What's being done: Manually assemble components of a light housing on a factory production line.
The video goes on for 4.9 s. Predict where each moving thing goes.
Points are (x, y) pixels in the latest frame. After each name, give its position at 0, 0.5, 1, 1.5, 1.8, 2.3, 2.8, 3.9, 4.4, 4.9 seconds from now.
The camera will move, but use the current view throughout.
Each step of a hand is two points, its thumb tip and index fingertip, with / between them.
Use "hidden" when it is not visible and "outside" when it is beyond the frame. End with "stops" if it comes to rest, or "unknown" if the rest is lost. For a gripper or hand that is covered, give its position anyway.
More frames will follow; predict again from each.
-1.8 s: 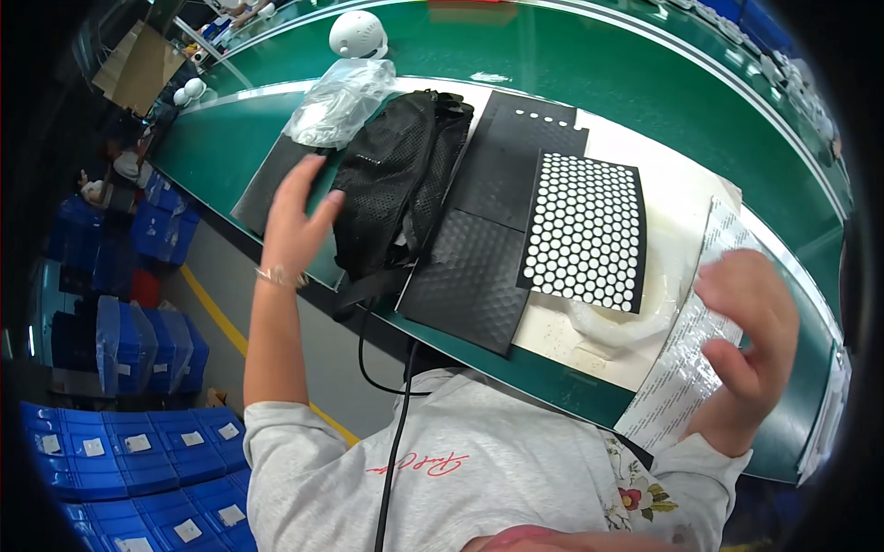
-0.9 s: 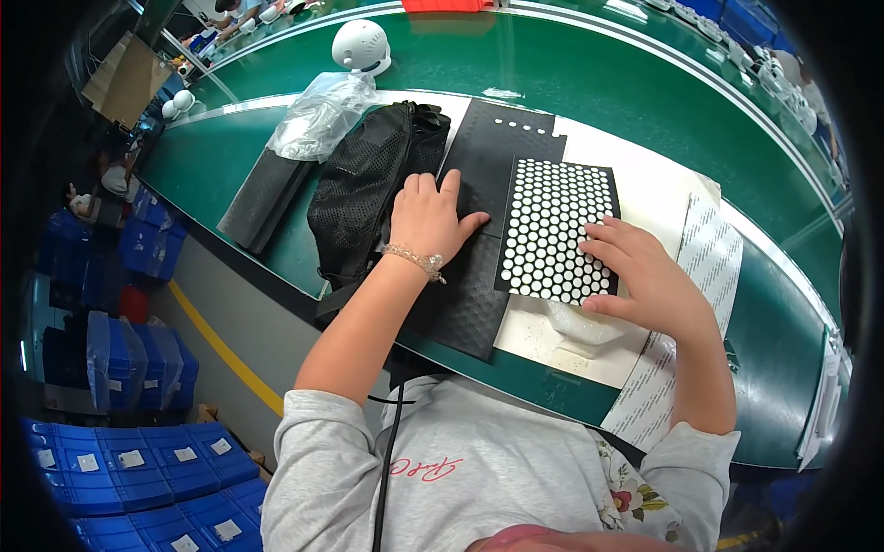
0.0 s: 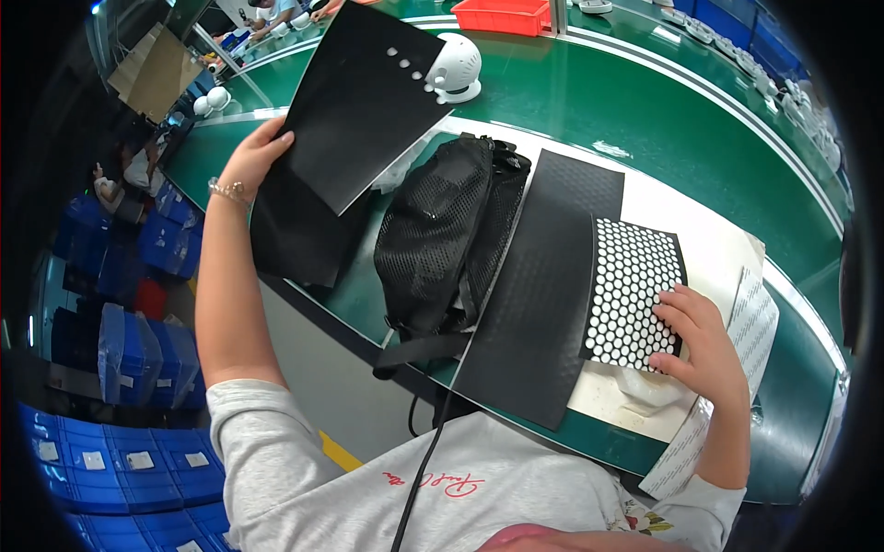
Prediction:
black used backing sheets: (338, 138) (356, 175) (354, 159) (342, 163) (335, 164) (333, 155) (326, 155) (316, 156) (309, 173) (309, 173)
white round light housing: (456, 68) (456, 68) (456, 68) (456, 68) (456, 68) (456, 68) (456, 68) (456, 68) (456, 68) (658, 105)
clear plastic bag: (401, 166) (401, 166) (401, 166) (401, 166) (401, 166) (409, 123) (399, 121) (385, 136) stops
left hand: (290, 138)/(291, 121) (328, 168)/(322, 162) (386, 184)/(372, 138) (364, 194)/(366, 154) (378, 177)/(402, 152) (364, 181)/(376, 163) (353, 182)/(364, 146) (337, 191)/(349, 169) (434, 246)/(448, 218) (482, 355)/(495, 328)
right hand: (659, 367)/(663, 312) (656, 365)/(668, 319) (655, 364)/(664, 317) (652, 361)/(664, 315) (651, 361)/(663, 317) (655, 363)/(665, 321) (655, 364)/(664, 324) (653, 367)/(661, 327) (658, 241)/(654, 211) (620, 153)/(633, 130)

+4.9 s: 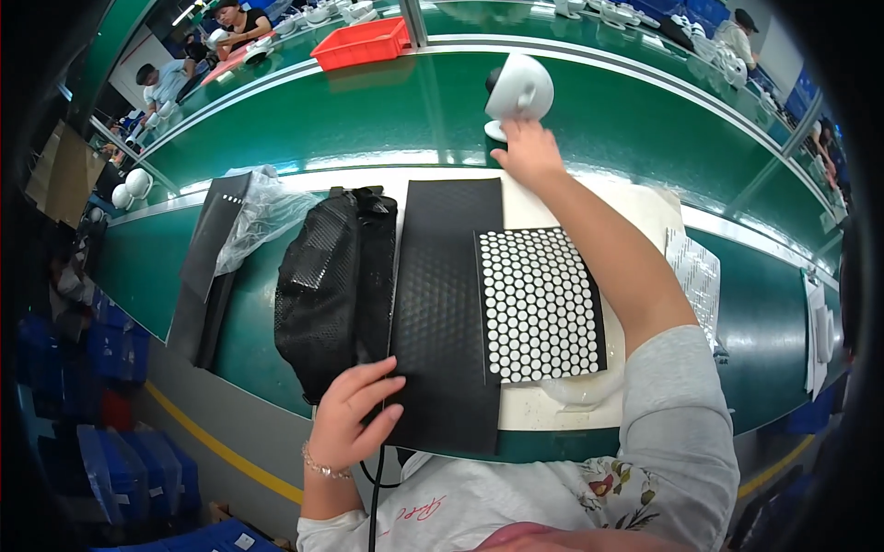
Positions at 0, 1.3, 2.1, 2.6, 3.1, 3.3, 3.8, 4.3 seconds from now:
full black sheet of white adhesive dots: (539, 304) (482, 332) (451, 372) (449, 384) (449, 394) (445, 381) (472, 368) (475, 403)
white round light housing: (519, 94) (658, 358) (602, 345) (606, 337) (606, 351) stops
left hand: (397, 410)/(399, 383) (412, 369)/(419, 335) (448, 443)/(431, 381) (465, 441)/(450, 395) (496, 441)/(492, 423) (535, 453)/(541, 431) (534, 443)/(570, 410) (538, 437)/(557, 427)
right hand: (496, 154)/(505, 126) (707, 292)/(689, 257) (650, 313)/(641, 282) (647, 319)/(640, 283) (656, 370)/(682, 318) (578, 460)/(580, 444) (567, 445)/(571, 432) (564, 448)/(570, 439)

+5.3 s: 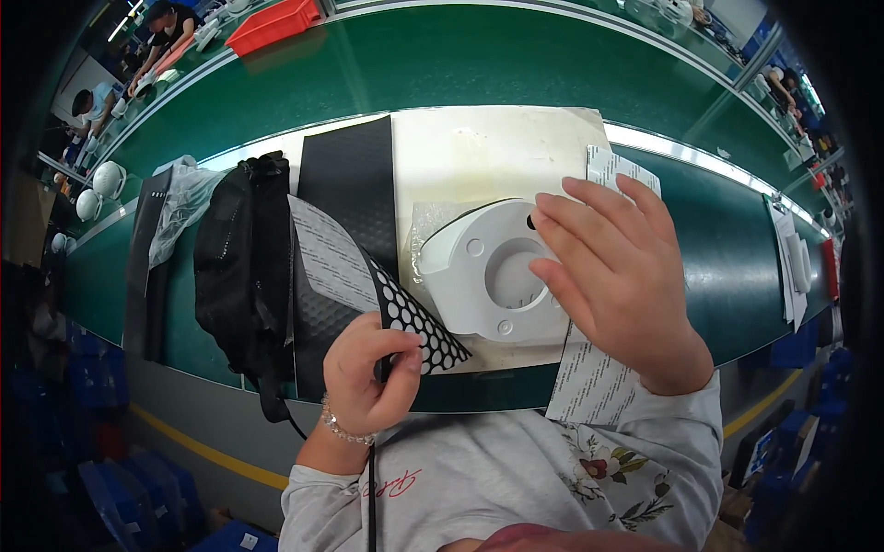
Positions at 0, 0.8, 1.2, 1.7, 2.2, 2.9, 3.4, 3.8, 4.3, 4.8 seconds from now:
full black sheet of white adhesive dots: (370, 290) (348, 341) (348, 350) (353, 347) (358, 345) (144, 277) (199, 244) (198, 239) (187, 261) (187, 261)
partly used dot sheet with printed backing: (597, 338) (597, 338) (597, 338) (597, 338) (597, 338) (597, 338) (597, 338) (597, 338) (597, 338) (610, 291)
left hand: (407, 352)/(410, 341) (300, 410)/(280, 382) (301, 423)/(320, 389) (291, 417)/(327, 386) (340, 414)/(338, 392) (144, 343)/(140, 326) (189, 284)/(178, 281) (208, 289)/(199, 270) (182, 289)/(154, 268) (370, 376)/(358, 321)
right hand: (559, 263)/(554, 223) (558, 203)/(545, 195) (555, 199)/(540, 193) (565, 186)/(547, 181) (572, 189)/(553, 182) (571, 195)/(555, 194) (567, 210)/(551, 212) (562, 212)/(549, 215) (670, 179)/(649, 144) (619, 204)/(641, 159)

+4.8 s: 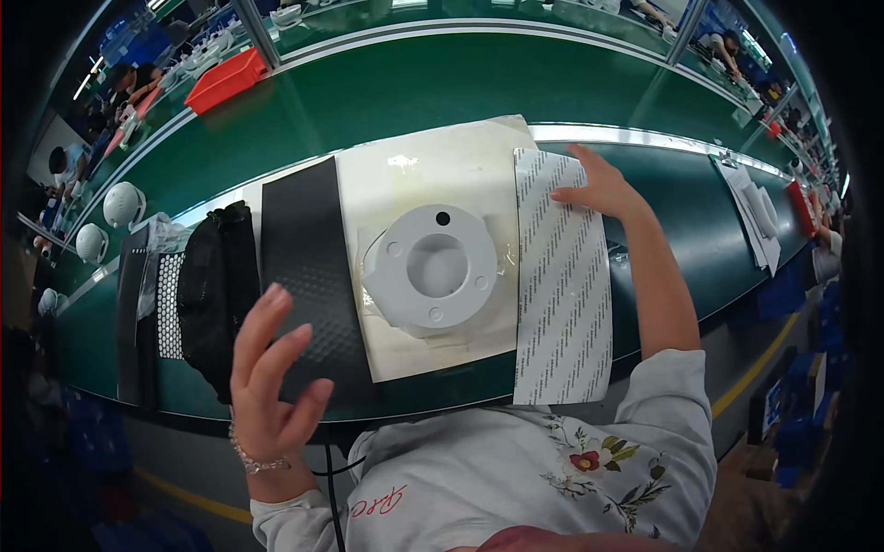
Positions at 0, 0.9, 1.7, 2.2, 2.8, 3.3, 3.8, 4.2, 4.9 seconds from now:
partly used dot sheet with printed backing: (562, 279) (568, 280) (459, 361) (416, 338) (439, 325) (402, 394) (421, 381) (437, 378) (438, 391)
left hand: (327, 379)/(306, 327) (404, 413)/(408, 385) (387, 409)/(356, 365) (365, 398)/(304, 271) (402, 429)/(407, 410) (374, 485)/(342, 400) (384, 399)/(359, 388) (391, 394)/(366, 387) (408, 400)/(389, 390)
right hand: (555, 196)/(572, 149) (630, 267)/(628, 252) (556, 458)/(553, 403) (469, 331)/(494, 295) (545, 392)/(645, 409) (455, 423)/(441, 389) (467, 403)/(451, 363) (477, 384)/(459, 351) (477, 365)/(474, 357)

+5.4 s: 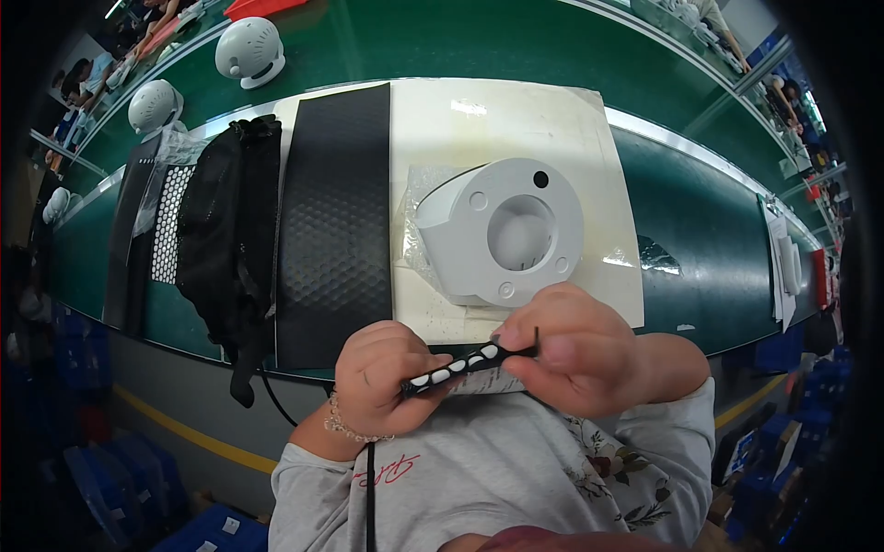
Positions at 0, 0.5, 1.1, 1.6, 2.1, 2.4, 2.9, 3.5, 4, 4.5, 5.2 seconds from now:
partly used dot sheet with printed backing: (467, 368) (472, 368) (462, 357) (467, 352) (504, 344) (500, 345) (493, 348) (503, 345) (505, 345) (498, 350) (498, 350)
white round light housing: (500, 232) (500, 232) (500, 232) (500, 232) (500, 232) (500, 232) (500, 232) (502, 231) (502, 232) (604, 59) (641, 64)
white round light housing: (250, 51) (250, 51) (250, 51) (250, 51) (250, 51) (250, 51) (250, 51) (250, 51) (250, 51) (250, 51) outside
small black rubber foot pad: hidden hidden hidden hidden (441, 142) (514, 264) (508, 289) (506, 291) (506, 291) hidden hidden
small black rubber foot pad: hidden hidden hidden hidden (471, 96) (552, 233) (529, 291) (564, 268) (561, 271) hidden hidden
left hand: (453, 374)/(442, 362) (458, 373)/(450, 358) (453, 361)/(425, 364) (455, 351)/(438, 341) (463, 349)/(465, 327) (464, 351)/(465, 330) (470, 346)/(465, 323) (470, 342)/(461, 325) (467, 348)/(459, 328) (462, 361)/(452, 336) (464, 358)/(453, 337)
right hand: (515, 363)/(539, 359) (525, 348)/(541, 350) (506, 372)/(489, 376) (521, 377)/(512, 351) (515, 211)/(458, 109) (539, 267)/(533, 222) (546, 310)/(544, 307) (572, 267)/(574, 261) (626, 245)/(592, 218) (598, 84)/(598, 70) (470, 63)/(476, 44)

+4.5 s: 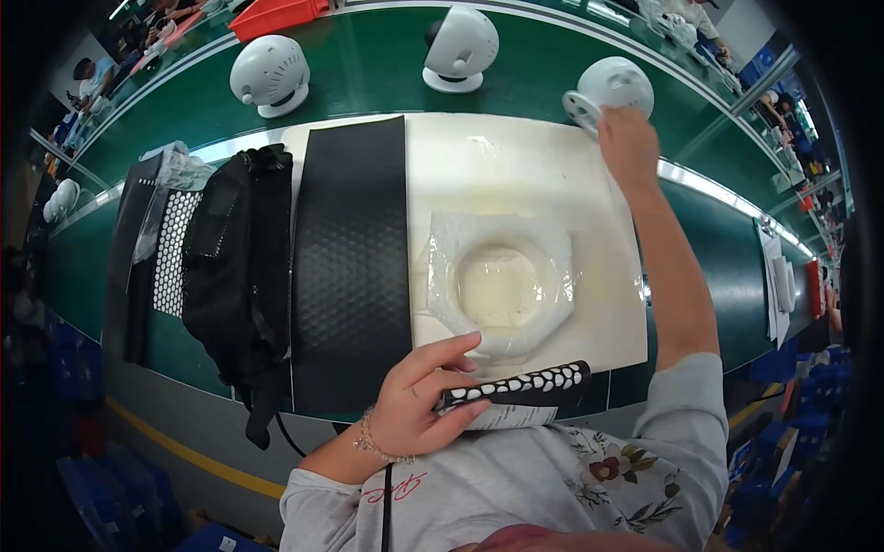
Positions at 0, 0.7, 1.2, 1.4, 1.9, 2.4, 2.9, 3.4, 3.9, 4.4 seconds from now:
partly used dot sheet with printed backing: (515, 393) (515, 393) (513, 396) (508, 400) (496, 411) (491, 404) (496, 403) (492, 409) (490, 404) (516, 403)
white round light housing: (612, 94) (649, 100) stops
white round light housing: (460, 48) (498, 37) (526, 290) (532, 305) (527, 293) stops
left hand: (480, 404)/(472, 382) (482, 401)/(472, 382) (473, 406)/(475, 381) (470, 405)/(461, 381) (487, 401)/(472, 392) (507, 411)/(465, 396) (508, 421)/(455, 405) (514, 427)/(468, 405) (510, 424)/(457, 406) (516, 421)/(479, 400)
right hand: (606, 120)/(606, 106) (481, 96)/(487, 76) (564, 237)/(561, 205) (577, 270)/(596, 222) (525, 410)/(530, 388) (526, 401)/(523, 398) (521, 390)/(523, 392) (515, 399)/(516, 398) (517, 404)/(526, 415) (503, 417)/(528, 395)

